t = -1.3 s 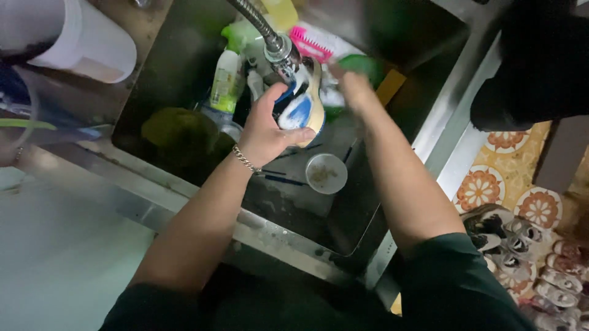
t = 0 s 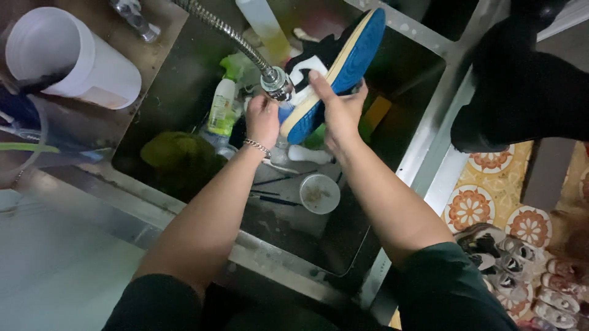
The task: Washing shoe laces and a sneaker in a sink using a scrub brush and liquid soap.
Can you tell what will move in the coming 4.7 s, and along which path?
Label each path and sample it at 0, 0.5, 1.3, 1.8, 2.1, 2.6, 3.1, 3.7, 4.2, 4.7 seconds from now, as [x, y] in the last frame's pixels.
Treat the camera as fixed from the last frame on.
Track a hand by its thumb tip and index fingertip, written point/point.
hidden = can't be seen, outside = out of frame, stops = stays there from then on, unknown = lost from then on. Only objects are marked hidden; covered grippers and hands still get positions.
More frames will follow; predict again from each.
blue, white and black sneaker: [331, 74] [323, 96] [305, 107] [311, 95] [322, 83] [326, 78] [308, 114] [298, 104] [294, 116] [296, 117]
left hand: [272, 100]/[280, 103] [306, 81]/[294, 85] [307, 84]/[296, 78] [305, 93]/[295, 85] [310, 103]/[309, 93] [299, 102]/[278, 117] [288, 100]/[283, 95] [272, 106]/[284, 116] [291, 115]/[283, 69] [279, 122]/[287, 81]
right hand: [309, 68]/[361, 78] [313, 73]/[332, 98] [313, 82]/[289, 106] [309, 84]/[300, 95] [314, 81]/[323, 71] [311, 102]/[368, 59] [306, 108]/[302, 114] [315, 125]/[325, 125] [307, 136]/[303, 124] [294, 125]/[296, 118]

